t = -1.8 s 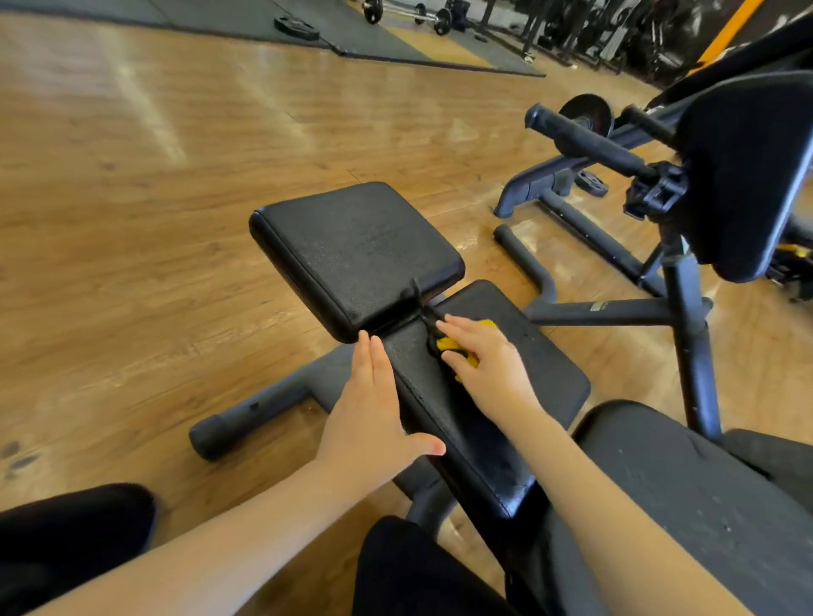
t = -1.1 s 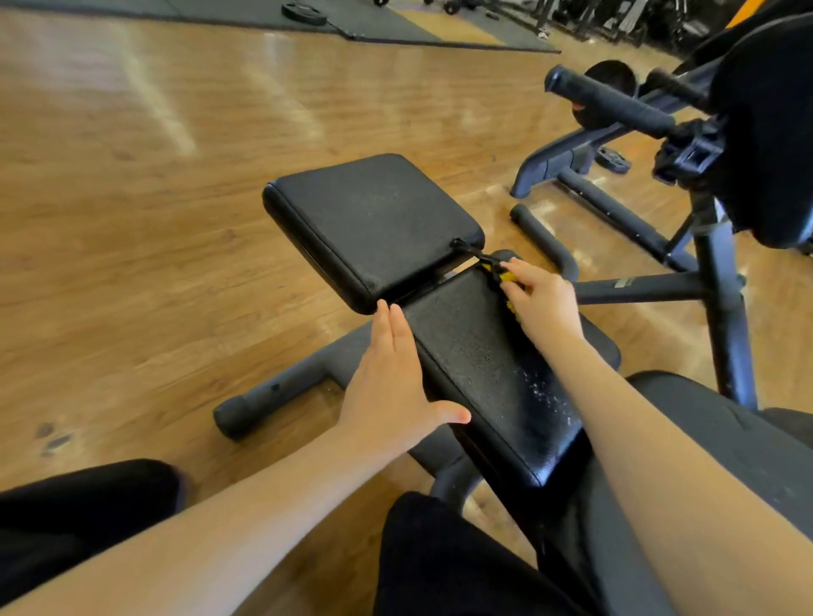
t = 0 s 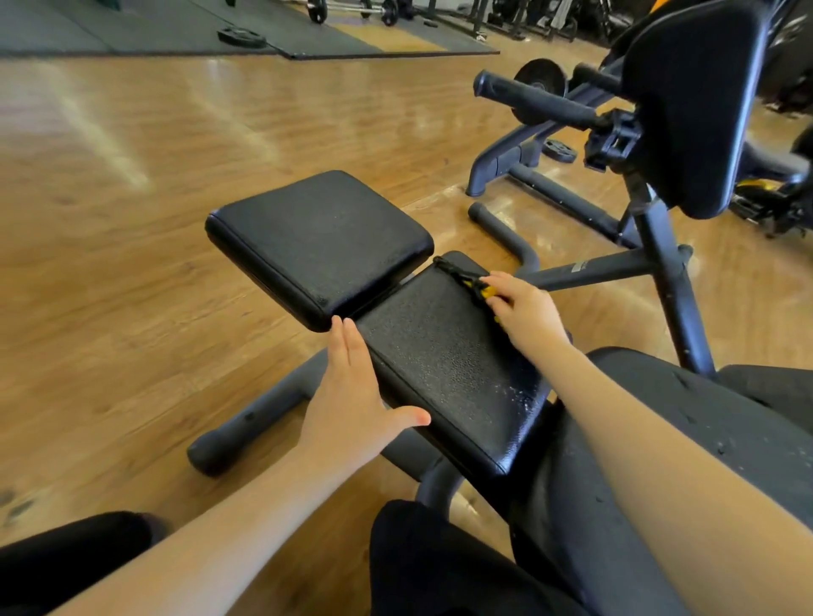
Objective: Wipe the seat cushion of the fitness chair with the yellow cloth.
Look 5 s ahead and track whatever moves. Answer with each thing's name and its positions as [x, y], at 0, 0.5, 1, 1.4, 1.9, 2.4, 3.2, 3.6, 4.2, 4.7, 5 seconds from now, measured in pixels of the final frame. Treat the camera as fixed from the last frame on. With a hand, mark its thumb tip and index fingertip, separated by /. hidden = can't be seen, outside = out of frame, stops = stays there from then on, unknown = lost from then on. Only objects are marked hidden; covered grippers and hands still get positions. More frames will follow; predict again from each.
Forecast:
yellow cloth with black trim: [488, 293] [461, 385] [497, 303] [490, 387] [532, 315] [472, 399] [511, 324] [495, 393] [549, 324] [512, 367] [528, 328]
right hand: [490, 295]/[480, 275] [450, 404]/[428, 368] [497, 307]/[487, 284] [482, 404]/[458, 369] [534, 318]/[525, 298] [460, 418]/[437, 374] [505, 332]/[496, 304] [486, 407]/[468, 365] [528, 324]/[532, 316] [490, 374]/[513, 340] [505, 331]/[513, 314]

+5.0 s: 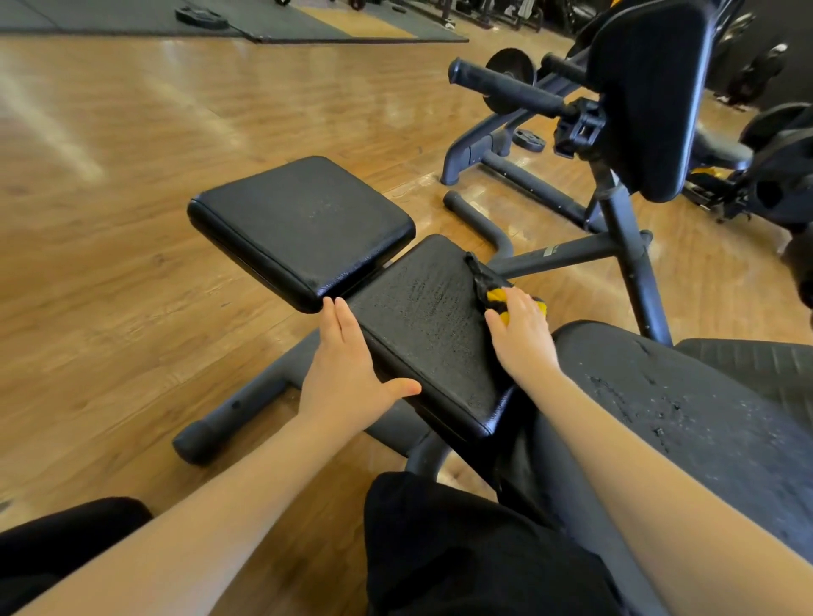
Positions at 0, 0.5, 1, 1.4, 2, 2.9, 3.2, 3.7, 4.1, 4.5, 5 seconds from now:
yellow cloth with black trim: [507, 304] [462, 332] [448, 235] [486, 265] [505, 277] [455, 240] [531, 292] [490, 261] [472, 255] [510, 279] [425, 231]
left hand: [422, 380]/[340, 289] [421, 380]/[341, 287] [417, 369]/[368, 275] [420, 364]/[374, 269] [416, 361]/[378, 264] [417, 365]/[378, 263] [418, 365]/[378, 262] [420, 367]/[379, 263] [418, 365]/[380, 261] [420, 367]/[379, 263] [377, 344]/[334, 239]
right hand: [486, 307]/[493, 292] [448, 346]/[443, 305] [434, 243]/[435, 234] [471, 268]/[469, 257] [489, 280]/[484, 274] [437, 237]/[433, 234] [517, 298]/[512, 295] [472, 265]/[469, 262] [451, 251]/[452, 254] [487, 279]/[486, 278] [408, 242]/[417, 228]

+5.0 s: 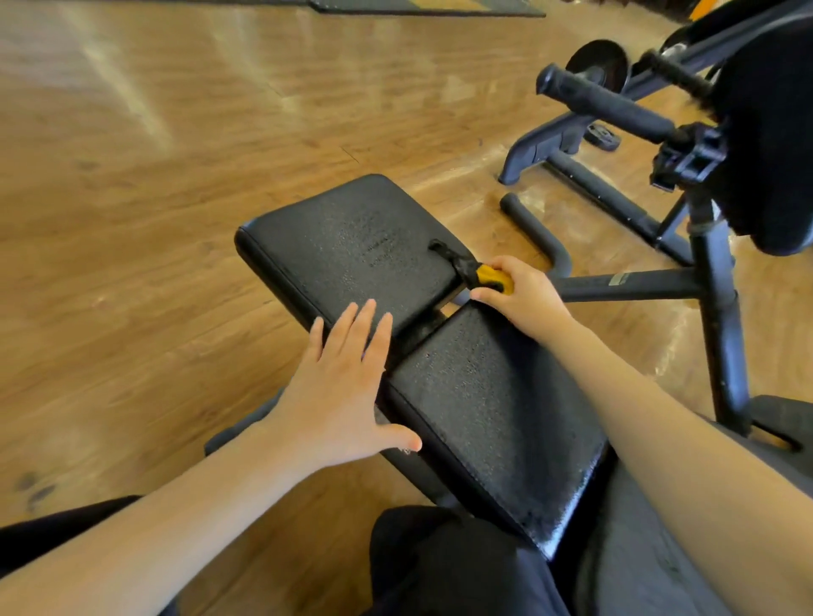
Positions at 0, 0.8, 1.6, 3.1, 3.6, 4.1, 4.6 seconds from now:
yellow cloth with black trim: [490, 278] [410, 358] [452, 320] [426, 421] [418, 412] [448, 437] [527, 500]
left hand: [426, 430]/[389, 298] [414, 414]/[366, 293] [410, 429]/[370, 301] [374, 466]/[363, 331] [384, 468]/[364, 330] [416, 479]/[403, 347] [462, 486]/[432, 359]
right hand: [469, 290]/[481, 271] [394, 368]/[394, 347] [434, 311]/[434, 315] [403, 445]/[410, 372] [396, 438]/[405, 364] [421, 461]/[432, 387] [513, 525]/[493, 459]

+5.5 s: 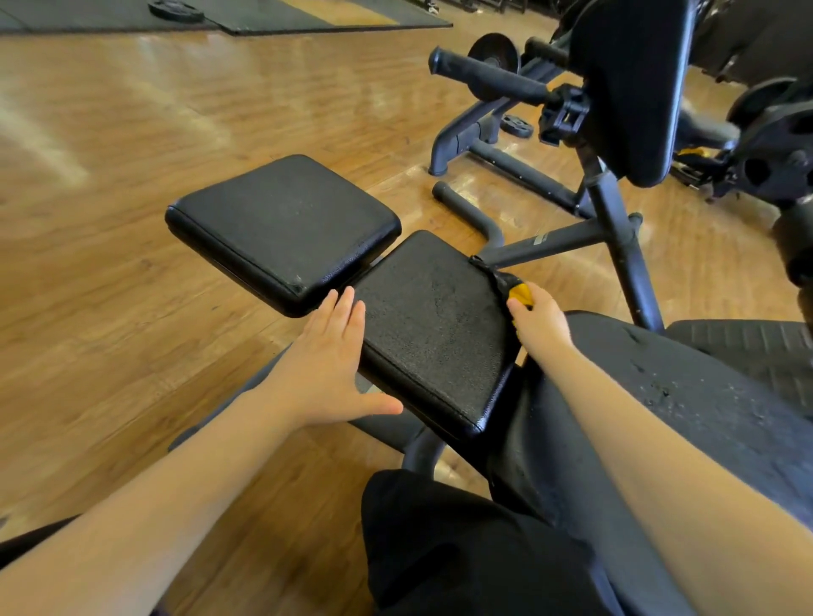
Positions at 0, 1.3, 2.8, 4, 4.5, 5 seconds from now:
yellow cloth with black trim: [518, 295] [459, 361] [457, 390] [552, 369] [563, 349] [563, 491]
left hand: [404, 399]/[364, 292] [405, 397]/[367, 290] [405, 383]/[364, 296] [484, 448]/[464, 347] [477, 456]/[462, 350] [481, 466]/[465, 353]
right hand: [512, 298]/[509, 293] [439, 375]/[432, 332] [443, 400]/[440, 355] [540, 377]/[532, 349] [546, 353]/[550, 328] [539, 502]/[517, 451]

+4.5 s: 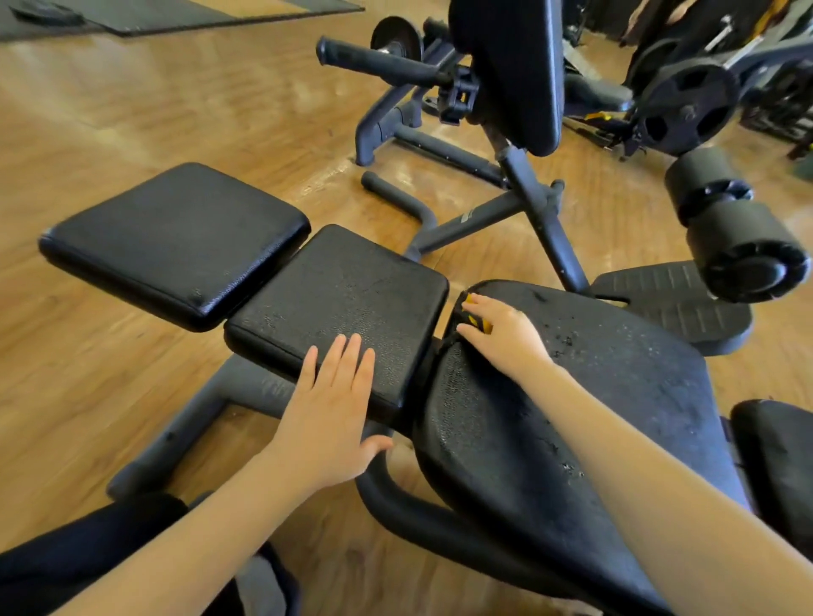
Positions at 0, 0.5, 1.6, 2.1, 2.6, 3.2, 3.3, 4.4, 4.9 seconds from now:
yellow cloth with black trim: [475, 318] [473, 446] [496, 289] [492, 442] [487, 438] [512, 290] [511, 292] [520, 453] [540, 299]
left hand: [399, 431]/[372, 335] [403, 439]/[375, 337] [442, 439]/[377, 338] [436, 435]/[389, 342] [437, 439]/[390, 341] [440, 434]/[389, 342] [439, 435]/[387, 348] [437, 438]/[394, 343] [458, 427]/[391, 347]
right hand: [459, 324]/[462, 299] [453, 461]/[430, 419] [484, 293]/[485, 276] [468, 450]/[455, 404] [478, 453]/[459, 410] [505, 293]/[503, 275] [501, 297]/[502, 278] [511, 467]/[495, 426] [534, 302]/[532, 284]

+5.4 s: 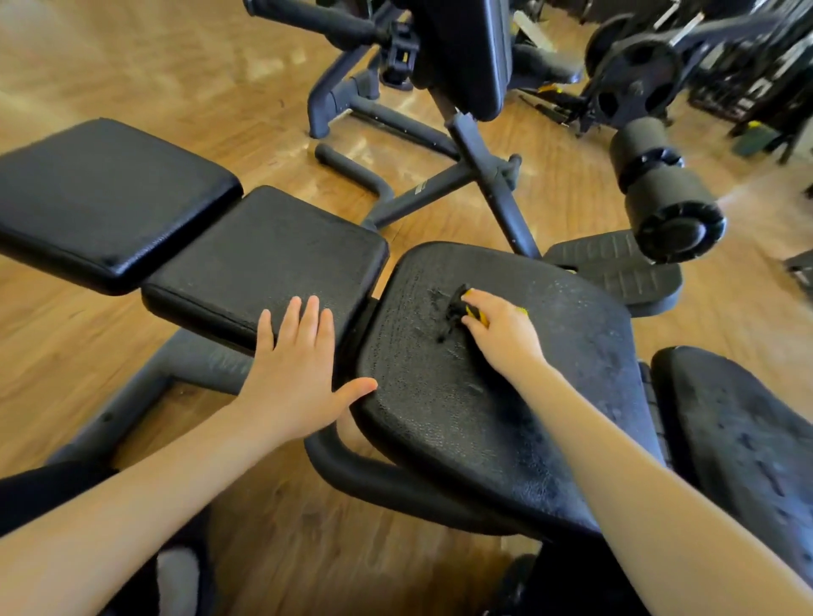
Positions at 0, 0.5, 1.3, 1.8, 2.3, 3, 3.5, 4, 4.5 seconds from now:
yellow cloth with black trim: [474, 311] [478, 443] [503, 277] [504, 307] [522, 452] [524, 290] [535, 300] [557, 463] [551, 368]
left hand: [376, 377]/[328, 300] [378, 382]/[339, 307] [378, 386]/[352, 347] [377, 392]/[371, 357] [407, 402]/[395, 338] [410, 401]/[394, 340] [414, 395]/[393, 342] [411, 402]/[400, 334] [411, 400]/[399, 334]
right hand: [464, 315]/[463, 291] [457, 447]/[444, 404] [496, 284]/[494, 264] [496, 310]/[495, 290] [501, 459]/[485, 418] [516, 295]/[514, 273] [528, 305]/[529, 284] [539, 471]/[525, 429] [544, 378]/[535, 351]

